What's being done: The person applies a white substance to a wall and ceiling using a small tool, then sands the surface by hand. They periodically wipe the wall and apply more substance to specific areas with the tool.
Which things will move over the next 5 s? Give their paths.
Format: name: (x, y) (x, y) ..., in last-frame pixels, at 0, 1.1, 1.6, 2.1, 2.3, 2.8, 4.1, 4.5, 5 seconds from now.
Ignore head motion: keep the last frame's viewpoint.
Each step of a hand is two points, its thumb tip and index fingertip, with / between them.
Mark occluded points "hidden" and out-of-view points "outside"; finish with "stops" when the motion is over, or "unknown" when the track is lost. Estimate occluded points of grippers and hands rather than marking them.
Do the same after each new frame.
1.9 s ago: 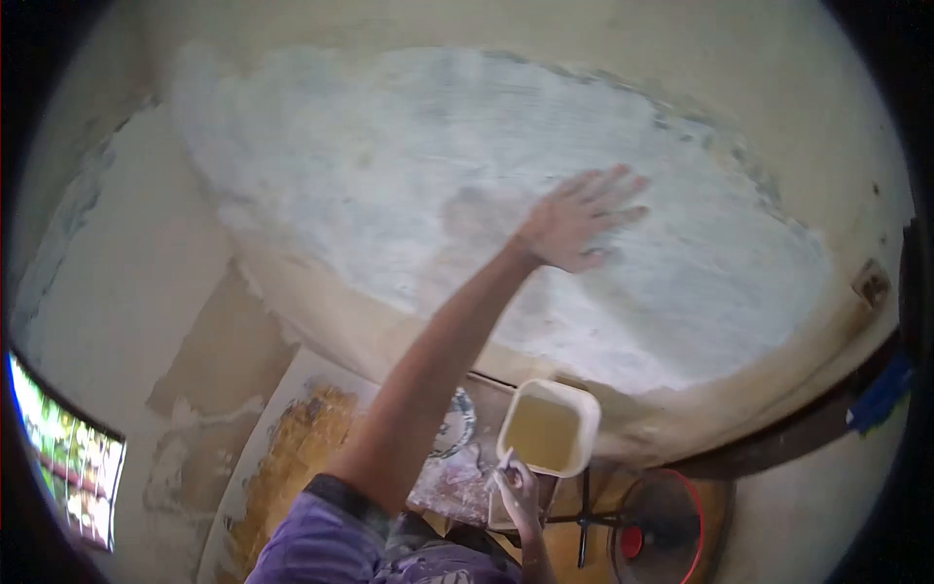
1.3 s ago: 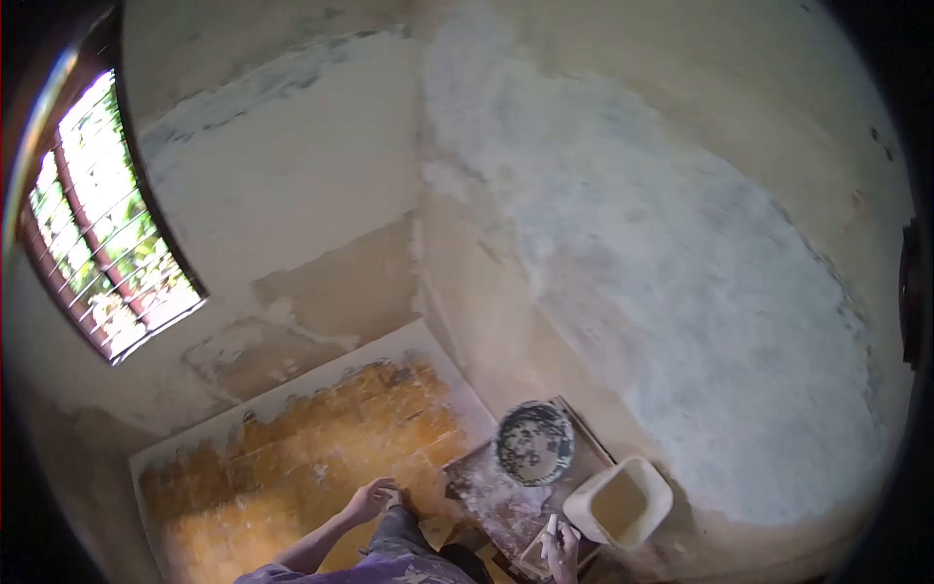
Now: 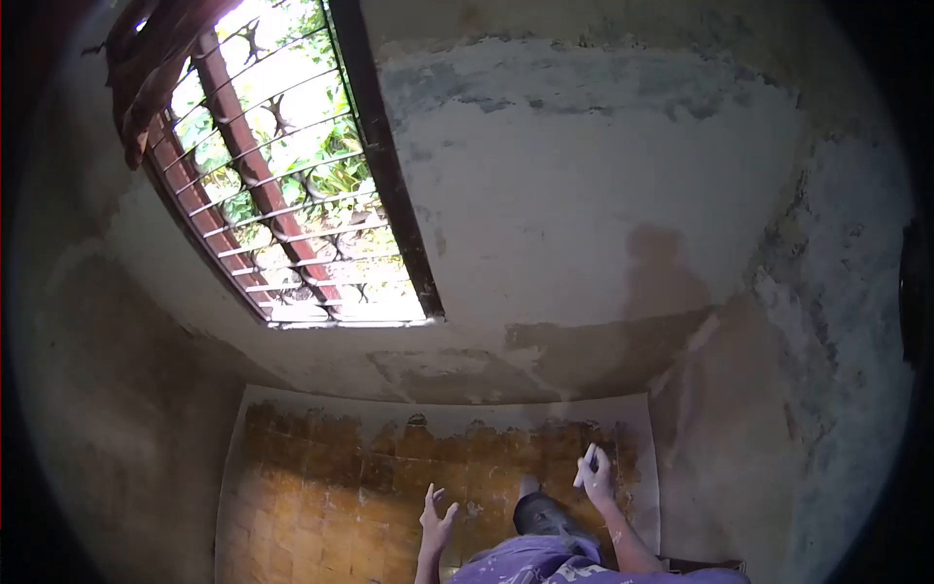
white sanding block with sandpaper: (585, 464) (679, 290) (779, 160) (787, 129) (775, 123) (743, 158) (674, 257) (664, 246) (671, 250)
left hand: (457, 507)/(431, 485) (515, 265)/(512, 243) (576, 226)/(559, 201) (568, 234)/(531, 208) (563, 239)/(526, 213) (560, 239)/(533, 209) (665, 270)/(665, 269) (667, 240)/(668, 238) (674, 239)/(675, 233)
right hand: (585, 460)/(587, 461) (677, 292)/(682, 287) (771, 165)/(776, 162) (779, 130)/(784, 128) (774, 131)/(778, 126) (748, 166)/(743, 161) (666, 266)/(671, 260) (661, 260)/(666, 256) (661, 273)/(671, 266)

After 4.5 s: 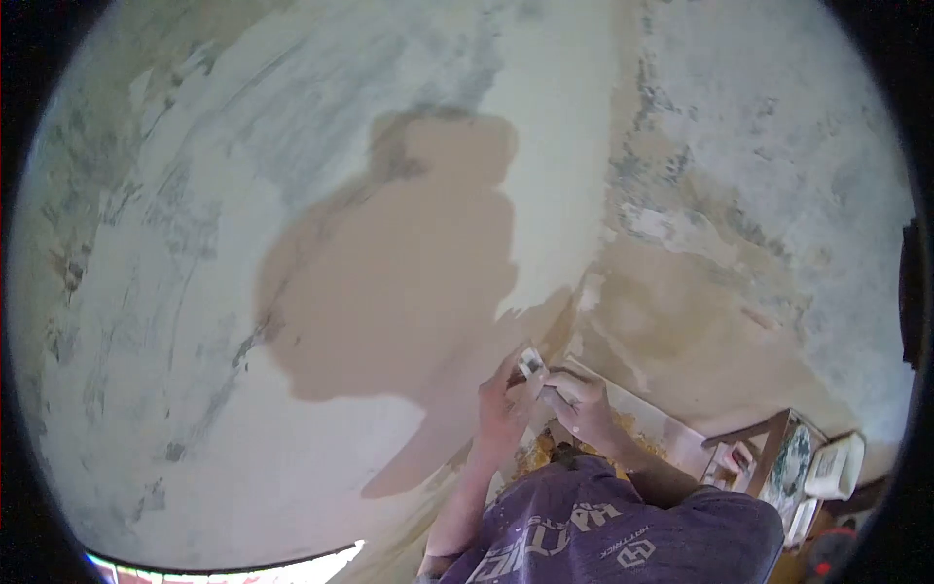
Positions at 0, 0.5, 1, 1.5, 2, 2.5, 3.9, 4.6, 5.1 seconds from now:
white sanding block with sandpaper: (533, 368) (543, 356) (530, 371) (529, 392) (536, 387) (549, 373) (560, 335) (546, 400) (546, 397)
left hand: (535, 369)/(529, 347) (537, 342)/(527, 320) (532, 365)/(514, 339) (526, 386)/(515, 359) (534, 382)/(514, 361) (560, 360)/(537, 344) (550, 336)/(541, 332) (520, 392)/(514, 387) (529, 384)/(524, 382)
right hand: (543, 391)/(545, 378) (553, 401)/(559, 380) (547, 412)/(551, 397) (551, 423)/(557, 413) (566, 402)/(568, 398) (561, 392)/(561, 382) (573, 345)/(562, 321) (556, 412)/(561, 368) (563, 412)/(561, 374)

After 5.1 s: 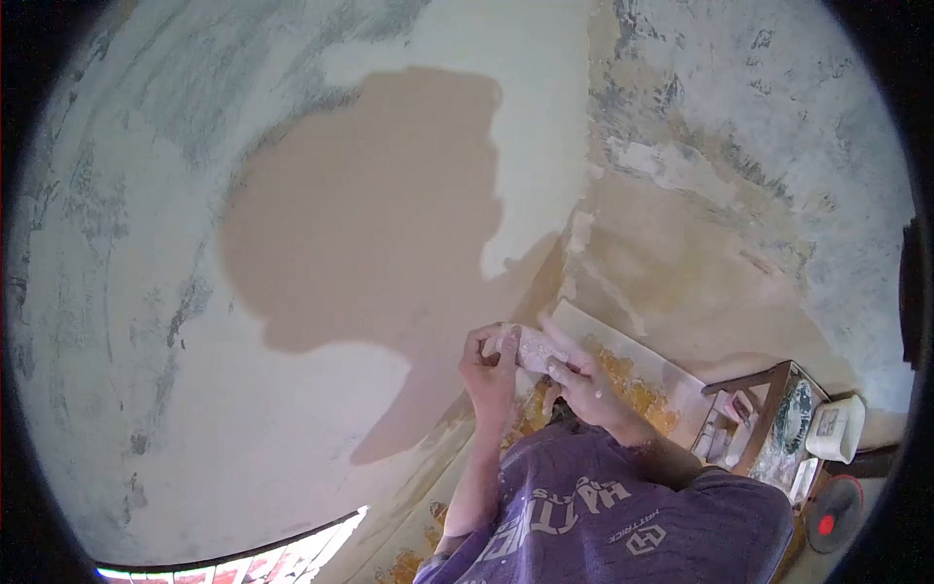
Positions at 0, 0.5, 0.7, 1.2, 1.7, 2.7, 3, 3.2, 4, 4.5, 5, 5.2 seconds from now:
white sanding block with sandpaper: (531, 347) (542, 332) (545, 323) (544, 300) (531, 319) (527, 328) (526, 335) (526, 336) (526, 339) (519, 345) (524, 338) (526, 337)
left hand: (512, 334)/(506, 331) (526, 327)/(522, 301) (527, 315)/(525, 292) (532, 289)/(520, 267) (532, 312)/(512, 284) (506, 326)/(499, 312) (507, 336)/(500, 317) (519, 340)/(508, 314) (529, 352)/(516, 323) (524, 356)/(504, 331) (529, 349)/(522, 345) (527, 349)/(521, 347)
right hand: (551, 364)/(546, 321) (572, 338)/(559, 304) (578, 322)/(561, 290) (561, 316)/(565, 274) (579, 309)/(551, 293) (591, 317)/(547, 297) (593, 316)/(542, 311) (589, 321)/(540, 316) (590, 319)/(533, 315) (590, 314)/(530, 322) (588, 331)/(534, 321) (582, 335)/(535, 319)

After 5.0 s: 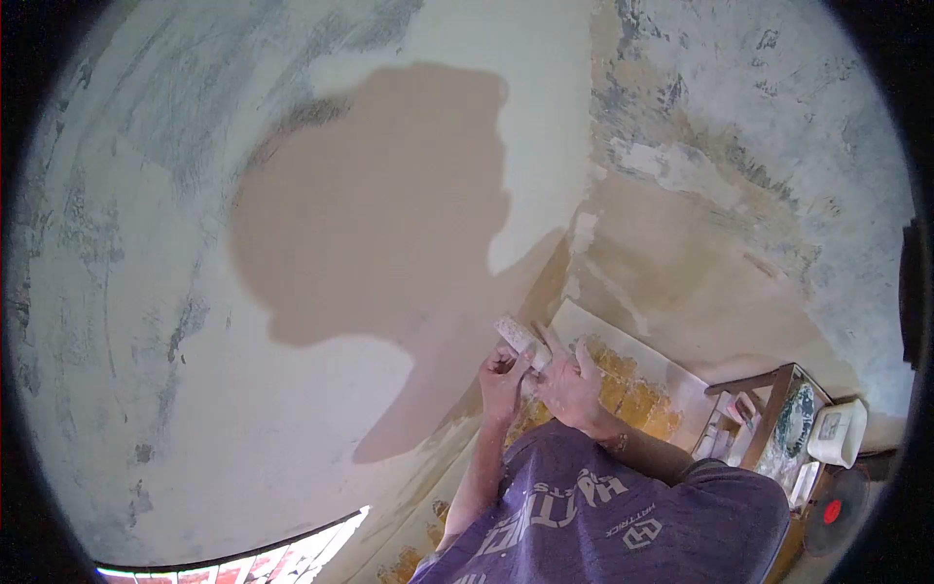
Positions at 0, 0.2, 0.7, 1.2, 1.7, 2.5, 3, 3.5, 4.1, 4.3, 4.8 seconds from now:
white sanding block with sandpaper: (524, 343) (526, 342) (522, 345) (515, 345) (520, 343) (524, 346) (528, 356) (514, 383) (525, 381) (561, 302) (556, 25)
left hand: (529, 354)/(523, 350) (528, 355)/(521, 352) (520, 357)/(499, 368) (519, 353)/(501, 359) (517, 351)/(516, 349) (518, 358)/(523, 353) (529, 370)/(530, 367) (516, 396)/(517, 390) (513, 394)/(516, 384) (492, 388)/(497, 383) (498, 373)/(504, 368)
right hand: (588, 338)/(534, 326) (581, 342)/(536, 324) (584, 333)/(531, 326) (586, 328)/(523, 333) (587, 328)/(529, 329) (591, 335)/(535, 335) (595, 341)/(540, 340) (586, 368)/(529, 365) (588, 368)/(536, 366) (618, 299)/(572, 275) (512, 93)/(536, 22)

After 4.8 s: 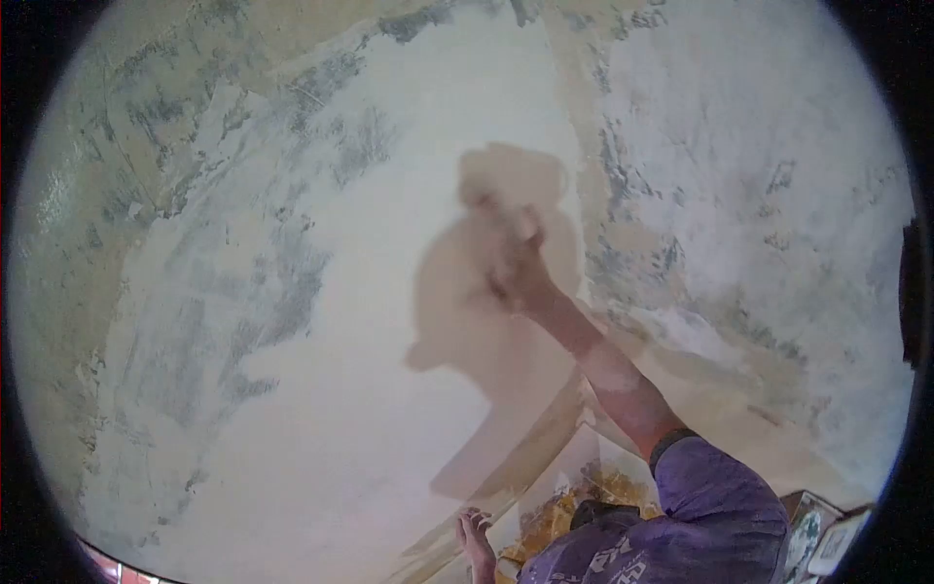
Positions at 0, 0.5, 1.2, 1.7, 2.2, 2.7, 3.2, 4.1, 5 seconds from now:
white sanding block with sandpaper: (504, 228) (472, 252) (457, 314) (407, 367) (399, 391) (437, 363) (523, 300) (505, 303) (564, 284)
left hand: (463, 517)/(471, 512) (468, 532)/(466, 523) (419, 549)/(427, 548) (348, 571)/(346, 565) (345, 566)/(343, 562) (374, 553)/(370, 551) (382, 562)/(381, 563) (373, 560)/(370, 561) (404, 534)/(399, 530)
right hand: (458, 310)/(471, 240) (461, 322)/(465, 249) (429, 385)/(451, 311) (398, 413)/(420, 360) (412, 395)/(430, 338) (450, 394)/(441, 351) (509, 342)/(517, 309) (490, 346)/(494, 317) (528, 317)/(532, 289)

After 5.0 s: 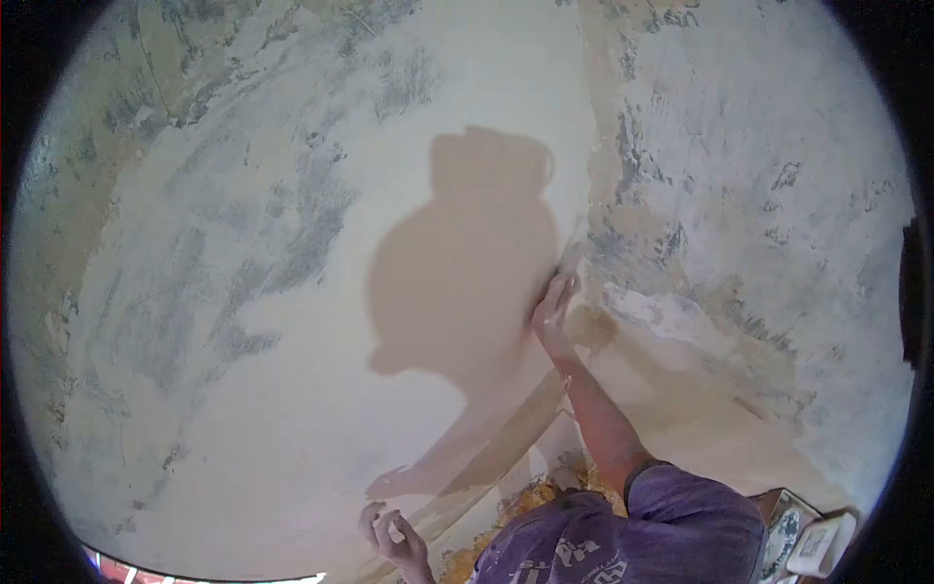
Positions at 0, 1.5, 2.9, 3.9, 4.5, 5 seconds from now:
white sanding block with sandpaper: (566, 263) (476, 294) (526, 349) (553, 310) (531, 152) (548, 28)
left hand: (396, 516)/(392, 513) (348, 472)/(275, 485) (337, 520)/(276, 526) (373, 493)/(295, 518) (377, 501)/(308, 502) unknown
right hand: (529, 293)/(533, 266) (450, 375)/(464, 318) (513, 378)/(521, 360) (528, 344)/(546, 315) (501, 244)/(516, 175) (498, 82)/(534, 15)

